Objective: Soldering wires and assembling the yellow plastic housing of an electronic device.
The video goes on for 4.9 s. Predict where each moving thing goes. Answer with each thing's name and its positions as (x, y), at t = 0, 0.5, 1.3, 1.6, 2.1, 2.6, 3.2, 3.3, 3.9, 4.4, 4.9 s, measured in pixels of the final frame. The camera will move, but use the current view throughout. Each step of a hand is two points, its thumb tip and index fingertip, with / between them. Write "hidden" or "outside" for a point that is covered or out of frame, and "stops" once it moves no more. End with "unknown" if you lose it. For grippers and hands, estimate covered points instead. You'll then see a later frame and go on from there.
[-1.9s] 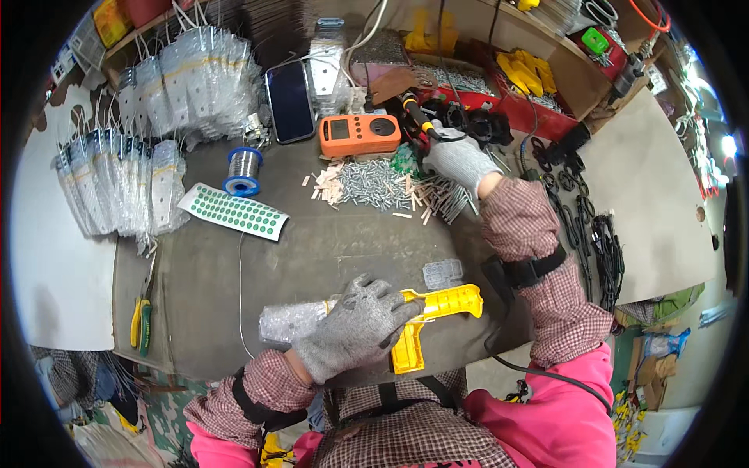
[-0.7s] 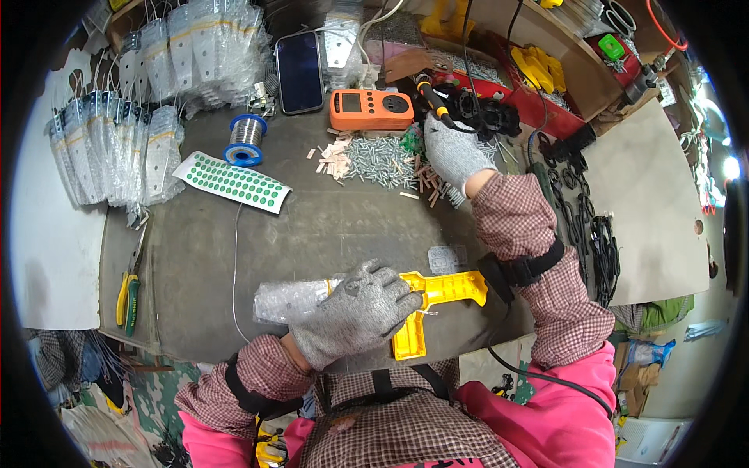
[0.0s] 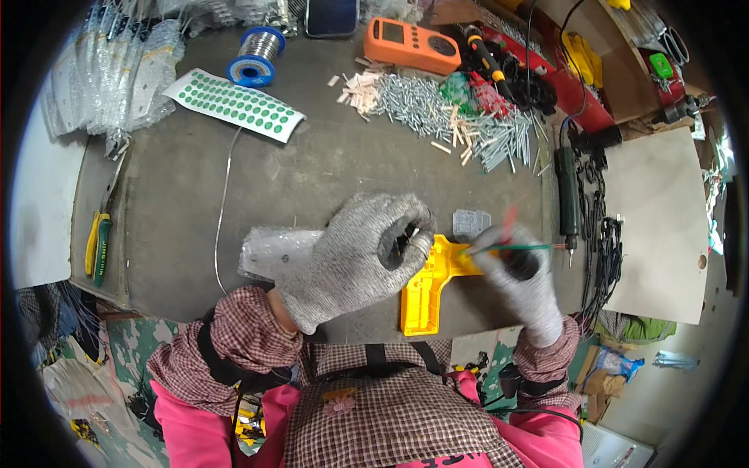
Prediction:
yellow plastic housing half: (438, 264) (438, 264) (438, 264) (438, 264) (438, 264) (438, 264) (412, 269) (412, 264) (410, 276) (408, 281) (409, 287)
red and green lead wires: (510, 238) (451, 265) (467, 254) (464, 257) (451, 240) (437, 221) (431, 238) (433, 234) (421, 230) (418, 228) (408, 236)
left hand: (419, 243)/(422, 225) (420, 252)/(421, 230) (420, 239)/(420, 219) (425, 242)/(424, 223) (425, 265)/(428, 246) (393, 306)/(424, 295) (395, 245)/(380, 174) (394, 246)/(381, 176) (401, 221)/(376, 156) (395, 225)/(386, 155) (387, 260)/(380, 241)
right hand: (477, 252)/(479, 234) (453, 273)/(443, 250) (456, 276)/(449, 266) (451, 279)/(443, 263) (446, 288)/(434, 265) (442, 238)/(425, 232) (432, 249)/(441, 232) (439, 246)/(450, 228) (418, 245)/(416, 225) (404, 254)/(409, 226) (405, 258)/(407, 236)

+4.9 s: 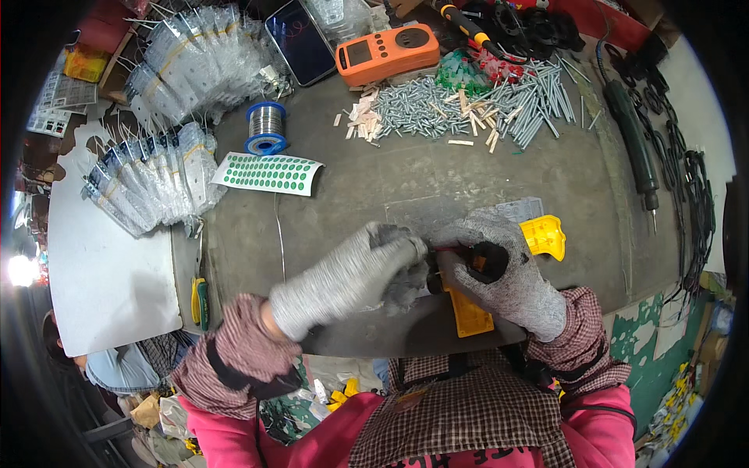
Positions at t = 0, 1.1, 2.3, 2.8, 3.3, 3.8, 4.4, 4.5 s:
red and green lead wires: (440, 248) (442, 242) (450, 259) (451, 251) (461, 253) (456, 252) stops
small cream insulating sleeve: hidden hidden hidden hidden hidden (383, 192) (407, 253) (425, 253)
left hand: (419, 277)/(416, 258) (416, 234)/(417, 271) (421, 266)/(405, 246) (428, 269)/(418, 260) (414, 190)/(401, 186) (381, 201)/(377, 188) (404, 262)/(407, 245) (410, 265)/(414, 246)

